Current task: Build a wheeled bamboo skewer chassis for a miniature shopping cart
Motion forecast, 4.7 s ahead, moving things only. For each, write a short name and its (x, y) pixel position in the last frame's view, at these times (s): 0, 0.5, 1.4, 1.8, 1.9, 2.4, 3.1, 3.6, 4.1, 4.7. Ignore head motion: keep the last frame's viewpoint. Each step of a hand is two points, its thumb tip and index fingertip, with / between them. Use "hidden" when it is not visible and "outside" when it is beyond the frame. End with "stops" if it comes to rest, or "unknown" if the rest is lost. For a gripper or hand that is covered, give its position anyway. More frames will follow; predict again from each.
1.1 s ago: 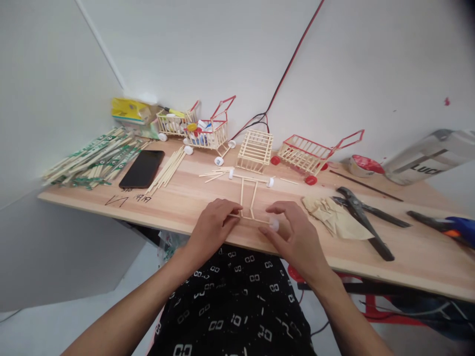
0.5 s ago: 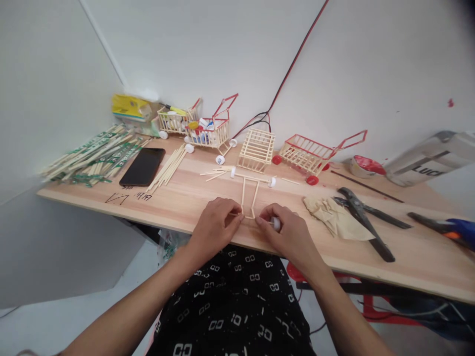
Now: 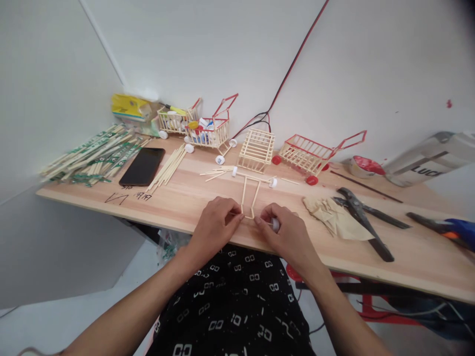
left hand: (241, 215)/(241, 216) (241, 215)/(241, 218) (239, 214)/(240, 213) (235, 213)/(241, 207) (226, 201)/(234, 198) (235, 193)/(243, 191) (255, 187)/(249, 190) (233, 171)/(234, 172) (237, 161)/(241, 163) (243, 174)/(243, 178)
right hand: (257, 219)/(263, 223) (257, 219)/(263, 223) (265, 228)/(268, 213) (266, 221)/(266, 212) (266, 220)/(266, 211) (273, 201)/(272, 195) (273, 153)/(276, 173) (264, 169)/(270, 185) (283, 163)/(277, 172) (261, 183)/(269, 198)

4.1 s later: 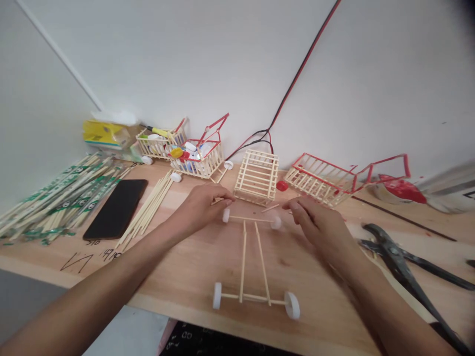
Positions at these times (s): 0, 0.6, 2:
left hand: (231, 202)/(237, 203) (241, 218)/(241, 220) (248, 222)/(262, 222)
right hand: (292, 205)/(284, 212) (264, 232)/(276, 253) (255, 252)/(236, 272)

